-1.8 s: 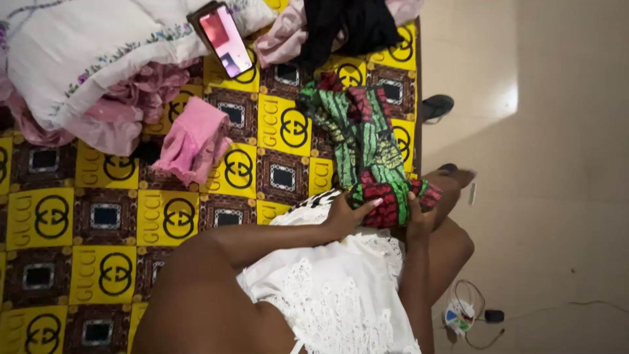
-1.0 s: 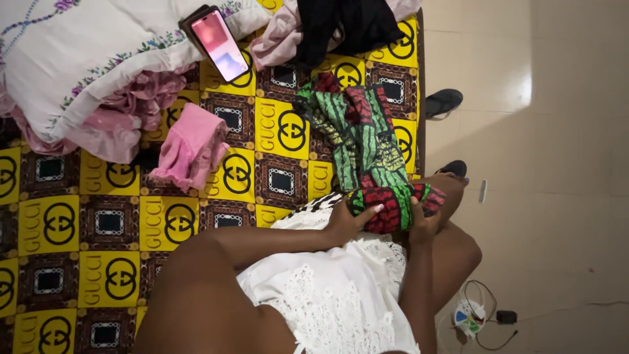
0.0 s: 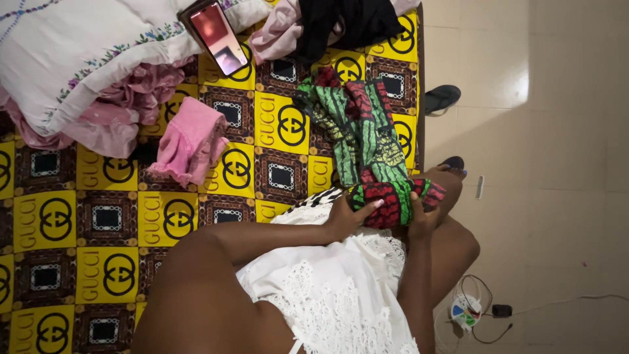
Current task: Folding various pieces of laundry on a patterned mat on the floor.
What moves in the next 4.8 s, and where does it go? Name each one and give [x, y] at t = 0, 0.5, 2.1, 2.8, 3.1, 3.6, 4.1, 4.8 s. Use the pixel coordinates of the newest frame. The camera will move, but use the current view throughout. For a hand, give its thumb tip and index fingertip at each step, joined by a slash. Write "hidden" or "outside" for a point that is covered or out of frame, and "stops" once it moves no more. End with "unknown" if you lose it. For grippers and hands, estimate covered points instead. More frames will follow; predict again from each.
green and red patterned garment: [371, 156] [372, 155] outside [409, 121] [401, 138] [396, 133] [402, 133] [402, 134]
right hand: [414, 194]/[421, 183] [415, 193]/[421, 184] outside [435, 202]/[442, 190] [431, 185]/[439, 185] [408, 174]/[415, 162] [411, 179]/[418, 170] [412, 178]/[421, 169]

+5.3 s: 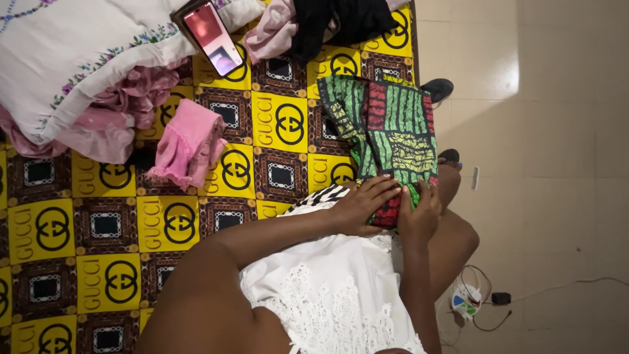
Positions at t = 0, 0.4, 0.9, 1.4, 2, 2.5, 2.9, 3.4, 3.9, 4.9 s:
green and red patterned garment: [391, 148] [389, 149] [390, 145] [391, 156] [392, 165] [395, 166] [396, 167] [391, 165] [387, 166] [384, 162]
left hand: [383, 232]/[399, 189] [383, 231]/[398, 188] [384, 232]/[396, 185] [365, 229]/[395, 188] [367, 240]/[392, 205] [387, 226]/[391, 202] [390, 191]/[386, 184] [385, 185]/[379, 177] [385, 187]/[378, 182] [363, 155]/[343, 151]
right hand: [406, 189]/[421, 182] [406, 188]/[424, 179] [399, 197]/[412, 180] [428, 214]/[425, 189] [420, 215]/[414, 201] [418, 220]/[425, 207] [426, 194]/[431, 190] [434, 183]/[436, 180] [431, 187]/[426, 168] [422, 176]/[434, 165]

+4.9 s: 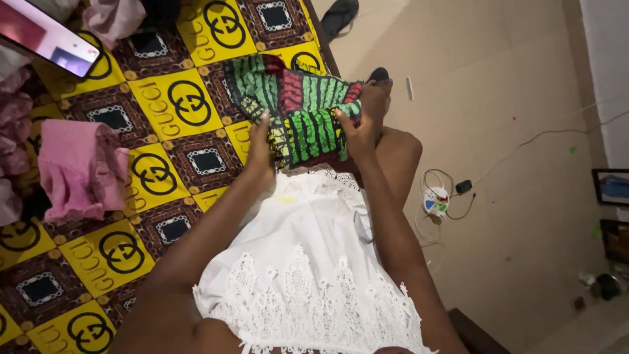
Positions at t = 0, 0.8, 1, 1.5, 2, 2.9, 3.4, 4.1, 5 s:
green and red patterned garment: [297, 113] [289, 52] [265, 34] [258, 44] [259, 44] [249, 51] [246, 55] [248, 56] [252, 65]
left hand: [270, 114]/[255, 118] [239, 19]/[252, 22] outside [279, 91]/[269, 63] [276, 93]/[268, 66] [268, 121]/[262, 73] [266, 122]/[263, 82] [262, 123]/[265, 79] [259, 127]/[261, 82]
right hand: [338, 112]/[346, 97] [323, 74]/[327, 72] [297, 65]/[303, 61] [281, 83]/[291, 49] [272, 94]/[281, 59] [281, 119]/[267, 73] [283, 121]/[265, 77] [283, 112]/[268, 77] [290, 117]/[271, 81]

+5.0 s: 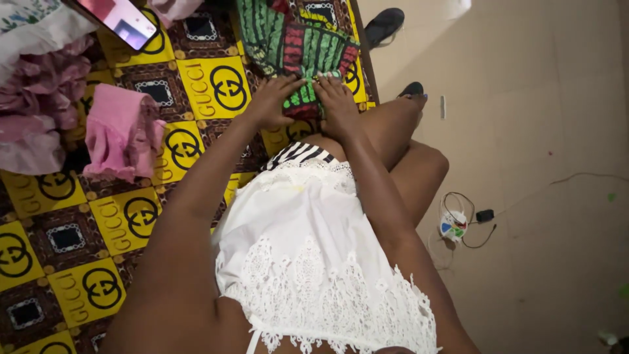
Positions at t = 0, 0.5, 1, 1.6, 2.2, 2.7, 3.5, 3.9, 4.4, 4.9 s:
green and red patterned garment: [298, 61] [298, 62] [300, 63] [302, 71] [304, 74] [309, 82] [315, 86] [314, 84] [314, 82] [316, 97]
left hand: [292, 122]/[303, 79] [286, 113]/[283, 82] [285, 106]/[276, 80] [286, 82]/[275, 78] [294, 78]/[271, 74] [293, 73]/[287, 59] [294, 73]/[282, 60] [314, 100]/[306, 66] [316, 88]/[305, 59] [329, 87]/[318, 59]
right hand: [324, 117]/[313, 79] [321, 112]/[322, 82] [320, 105]/[336, 69] [357, 77]/[346, 69] [333, 87]/[344, 78] [333, 90]/[337, 81] [340, 84]/[347, 80] [326, 93]/[344, 64] stops

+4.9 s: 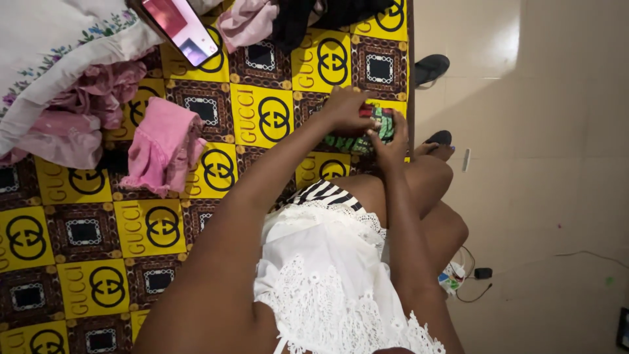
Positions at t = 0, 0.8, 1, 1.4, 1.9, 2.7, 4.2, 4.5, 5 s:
green and red patterned garment: [362, 130] [358, 131] [355, 132] [353, 126] [362, 117] [358, 171] [355, 181] [355, 182] [361, 186]
left hand: [378, 125]/[372, 94] [379, 121]/[369, 111] [383, 112]/[378, 102] [378, 105]/[363, 105] [355, 86]/[347, 82] [345, 128]/[358, 122] [358, 184]/[353, 135] [354, 186]/[355, 142] [355, 196]/[357, 148]
right hand: [370, 130]/[396, 109] [374, 124]/[391, 108] [372, 127]/[383, 112] [380, 121]/[396, 111] [367, 127]/[384, 111] [388, 164]/[392, 159] [368, 161]/[369, 156] [359, 165]/[369, 159] [369, 167]/[377, 166]

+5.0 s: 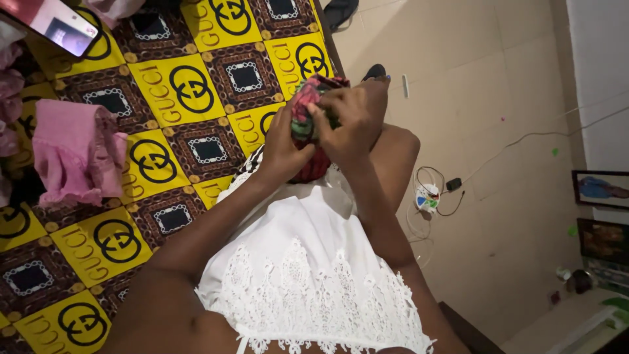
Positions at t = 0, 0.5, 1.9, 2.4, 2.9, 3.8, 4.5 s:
green and red patterned garment: [313, 130] [316, 133] [327, 138] [333, 143] [324, 129] [328, 126] [332, 139]
left hand: [313, 144]/[297, 95] [317, 149]/[307, 110] [316, 158]/[319, 116] [319, 160]/[326, 111] [313, 146]/[313, 105] [299, 103]/[295, 57] [316, 116]/[316, 97]
right hand: [312, 105]/[320, 101] [320, 105]/[323, 100] [354, 102]/[356, 83] [372, 101]/[371, 93] [359, 109]/[372, 82] [343, 146]/[322, 122] [350, 156]/[326, 133]

